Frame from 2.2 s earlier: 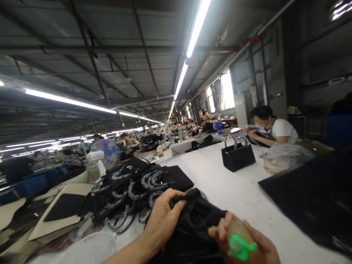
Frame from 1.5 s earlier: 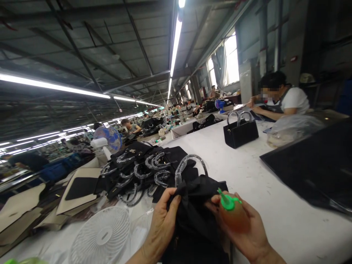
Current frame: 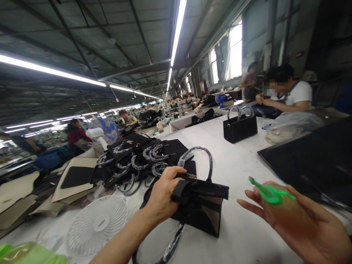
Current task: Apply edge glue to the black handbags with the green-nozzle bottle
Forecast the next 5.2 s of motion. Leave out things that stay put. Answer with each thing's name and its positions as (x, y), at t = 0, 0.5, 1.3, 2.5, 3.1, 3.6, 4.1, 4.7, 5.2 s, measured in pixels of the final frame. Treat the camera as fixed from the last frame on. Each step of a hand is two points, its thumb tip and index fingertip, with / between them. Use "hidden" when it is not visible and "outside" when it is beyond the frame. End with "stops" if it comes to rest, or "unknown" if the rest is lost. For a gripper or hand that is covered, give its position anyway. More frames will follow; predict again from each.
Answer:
black handbag with plastic-wrapped handles: (193, 204) (191, 230) (197, 235) stops
glue bottle with green nozzle: (283, 209) (278, 212) (272, 215) (269, 205) (270, 204) (276, 221) (275, 215) (276, 218) (283, 237)
left hand: (180, 191)/(187, 188) (195, 183)/(198, 183) (208, 194)/(206, 195) stops

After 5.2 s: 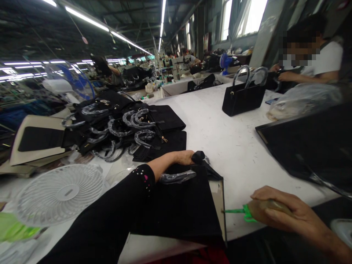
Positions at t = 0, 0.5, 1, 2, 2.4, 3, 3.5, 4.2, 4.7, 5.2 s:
black handbag with plastic-wrapped handles: (180, 201) (180, 201) (178, 200) (179, 202) (179, 203) (192, 169) (192, 173) (190, 177) (189, 178) (189, 180)
glue bottle with green nozzle: (265, 212) (265, 209) (266, 213) (269, 239) (269, 236) (275, 208) (248, 185) (245, 184) (247, 182) (246, 181)
left hand: (195, 165)/(193, 167) (195, 166)/(194, 167) (196, 167)/(194, 167) (196, 166)/(194, 166) (193, 163)/(192, 164) (189, 144)/(195, 146) (188, 155)/(191, 157) (184, 158)/(193, 158) (185, 160)/(193, 157) (187, 162)/(191, 160)
right hand: (264, 205)/(256, 198) (265, 208)/(258, 199) (267, 217)/(261, 207) (269, 237)/(261, 226) (266, 238)/(259, 227) (273, 207)/(267, 196) (248, 186)/(246, 179) (244, 181)/(242, 179) (245, 177)/(245, 182) (243, 177)/(243, 182)

